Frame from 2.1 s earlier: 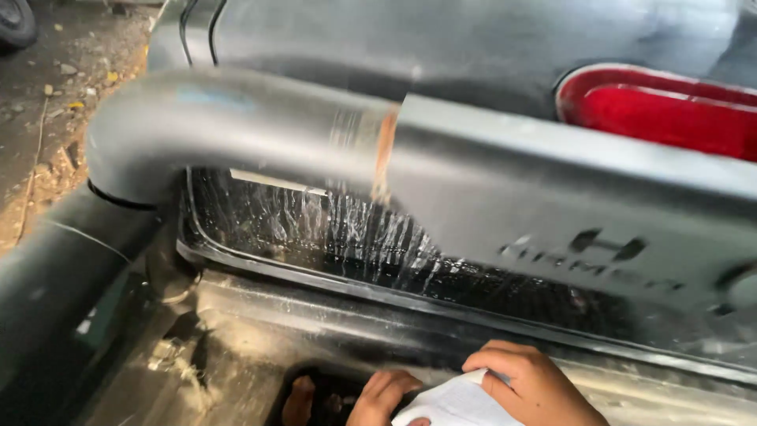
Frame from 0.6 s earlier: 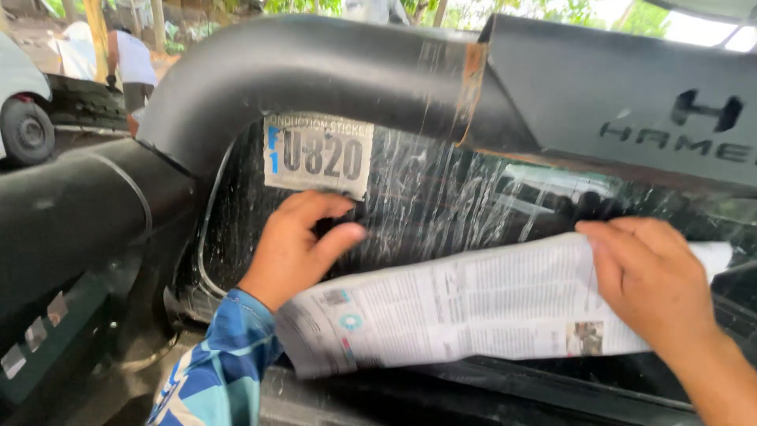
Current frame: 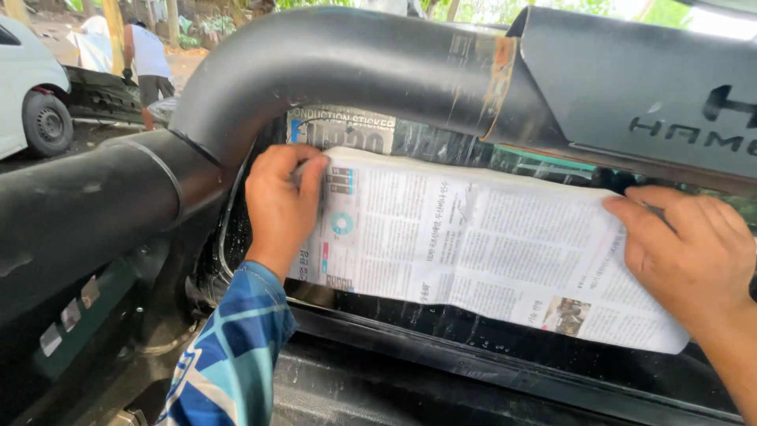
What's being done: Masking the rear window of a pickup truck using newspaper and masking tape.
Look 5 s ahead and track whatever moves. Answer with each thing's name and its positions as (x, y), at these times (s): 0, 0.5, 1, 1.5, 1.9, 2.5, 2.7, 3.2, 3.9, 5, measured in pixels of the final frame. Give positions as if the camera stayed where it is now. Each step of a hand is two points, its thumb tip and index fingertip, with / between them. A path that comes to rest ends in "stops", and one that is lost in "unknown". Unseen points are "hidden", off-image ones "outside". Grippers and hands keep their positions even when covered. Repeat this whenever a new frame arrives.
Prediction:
folded newspaper strip with taped edge: (479, 246) (488, 236) (473, 304) (558, 271) (546, 328) (498, 325) (487, 317) (462, 279) (471, 301) (414, 251)
left hand: (329, 165)/(322, 163) (334, 140)/(327, 135) (460, 204)/(470, 193) (448, 354)/(373, 306) (443, 316)/(428, 304) (465, 262)/(463, 268) (463, 267)/(466, 250) (305, 326)/(270, 314) (310, 346)/(312, 332) (278, 286)/(278, 284)
right hand: (640, 217)/(616, 205) (639, 222)/(627, 195) (554, 308)/(588, 230) (678, 274)/(681, 290) (674, 346)/(674, 362) (502, 379)/(497, 338) (483, 351)/(473, 310) (467, 333)/(461, 288) (467, 340)/(456, 293) (472, 332)/(447, 284)

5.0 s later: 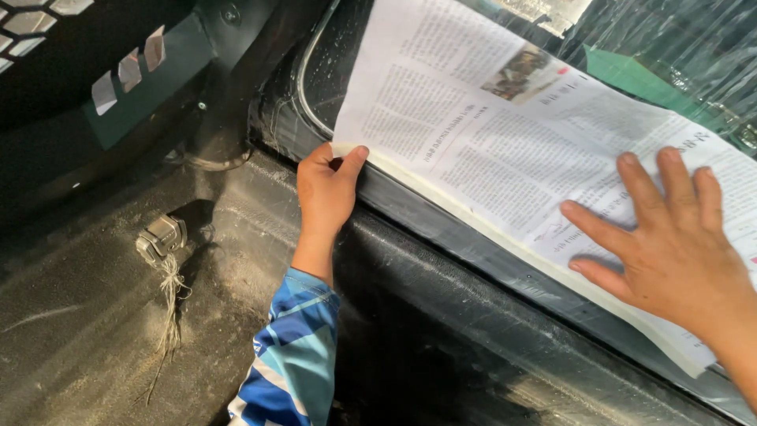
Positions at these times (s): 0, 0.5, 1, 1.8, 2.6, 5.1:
folded newspaper strip with taped edge: (550, 154) (559, 158) (562, 158) (553, 161) (581, 189) (559, 201)
left hand: (364, 150)/(361, 148) (377, 159)/(365, 158) (381, 160)/(368, 158) (358, 145)/(352, 149) (451, 181)/(445, 170) (446, 162)/(505, 130)
right hand: (577, 265)/(566, 205) (595, 271)/(581, 219) (604, 280)/(589, 226) (600, 279)/(592, 227) (591, 284)/(593, 235) unknown

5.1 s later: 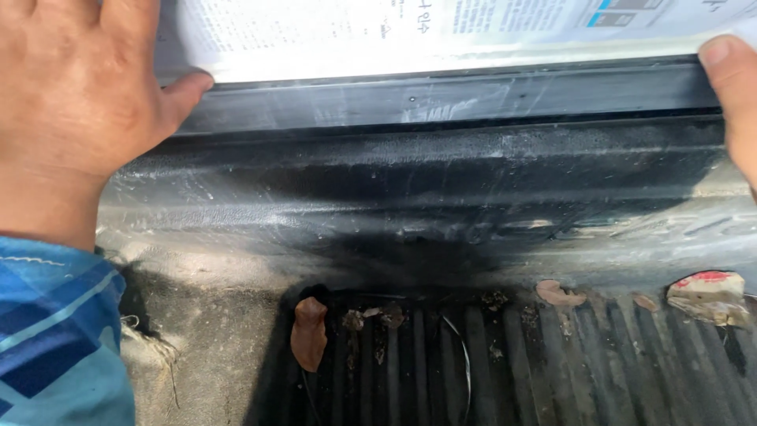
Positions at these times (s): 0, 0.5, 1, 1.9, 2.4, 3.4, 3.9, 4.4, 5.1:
folded newspaper strip with taped edge: (343, 30) (341, 27) (369, 7) outside outside outside (307, 57) outside outside
left hand: (163, 90)/outside (182, 93)/outside (382, 167)/(375, 83) (579, 157)/(608, 55) (204, 71)/(159, 21) outside (394, 38)/outside outside outside

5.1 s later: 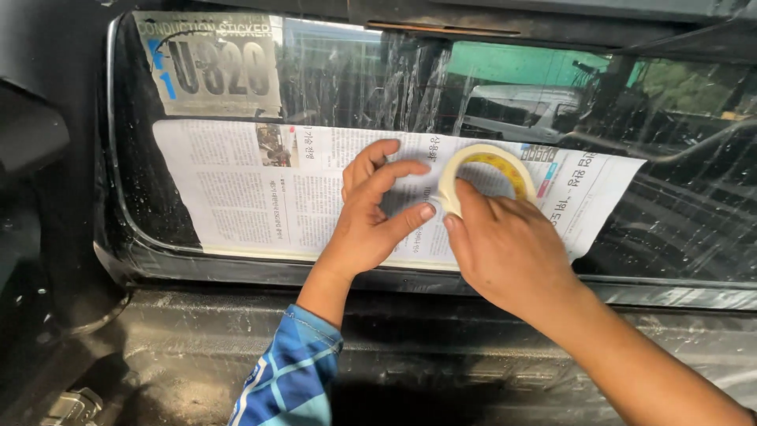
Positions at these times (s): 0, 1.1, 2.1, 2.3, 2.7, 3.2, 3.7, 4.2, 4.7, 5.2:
folded newspaper strip with taped edge: (390, 195) (391, 202) (407, 196) (408, 204) (394, 176) hidden hidden hidden hidden hidden
roll of masking tape: (486, 186) (516, 163) (479, 350) (456, 372) (467, 414) (699, 313) outside outside outside outside
left hand: (433, 215)/(423, 171) (396, 135)/(392, 142) (412, 126)/(359, 116) (416, 133)/(356, 120) (370, 247)/(355, 238) (392, 399)/(366, 384) outside outside outside outside
right hand: (452, 223)/(464, 184) (478, 209)/(431, 165) (465, 383)/(451, 354) (445, 404)/(434, 375) (456, 422)/(454, 395) (684, 332)/(670, 301) outside outside unknown

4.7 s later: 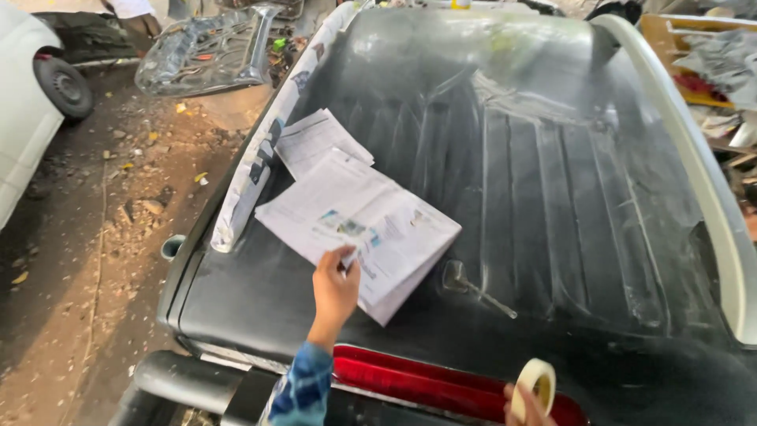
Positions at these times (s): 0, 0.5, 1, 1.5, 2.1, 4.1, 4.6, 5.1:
roll of masking tape: (518, 395) (494, 319) (425, 299) (426, 231) outside stops
folded newspaper with color photos: (358, 228) (353, 282) (349, 280) (399, 198) (627, 284) stops
newspaper sheet with tables and red ad: (317, 140) (317, 140) (325, 141) (299, 167) (396, 394) outside outside outside
left hand: (354, 264)/(349, 251) (351, 263)/(337, 248) (342, 174)/(333, 174) (244, 237)/(247, 243) (316, 384)/(308, 367) unknown

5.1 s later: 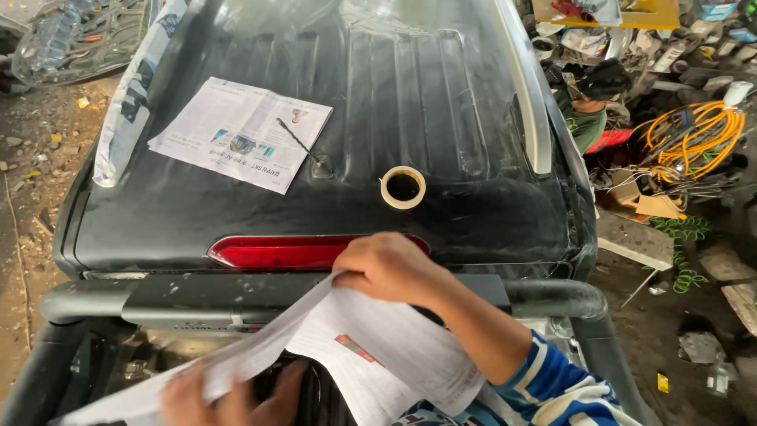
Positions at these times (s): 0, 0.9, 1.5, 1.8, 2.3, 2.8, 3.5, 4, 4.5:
newspaper sheet with tables and red ad: (307, 343) (315, 310) (268, 296) (296, 272) (319, 267) (365, 349) (319, 373) (366, 295) (344, 286)
left hand: (286, 366)/(230, 366) (225, 335)/(204, 308) (76, 302)/(66, 283) (34, 305)/(26, 292) (147, 366)/(149, 347) (148, 352)/(141, 336) (288, 291)/(297, 298) (216, 323)/(233, 273) (253, 281)/(255, 271)
right hand: (337, 286)/(338, 275) (413, 305)/(408, 273) (458, 300)/(456, 253) (455, 268)/(452, 245) (469, 267)/(467, 254) (516, 234)/(509, 235) (345, 324)/(329, 275) (389, 254)/(384, 236) (397, 257)/(388, 241)

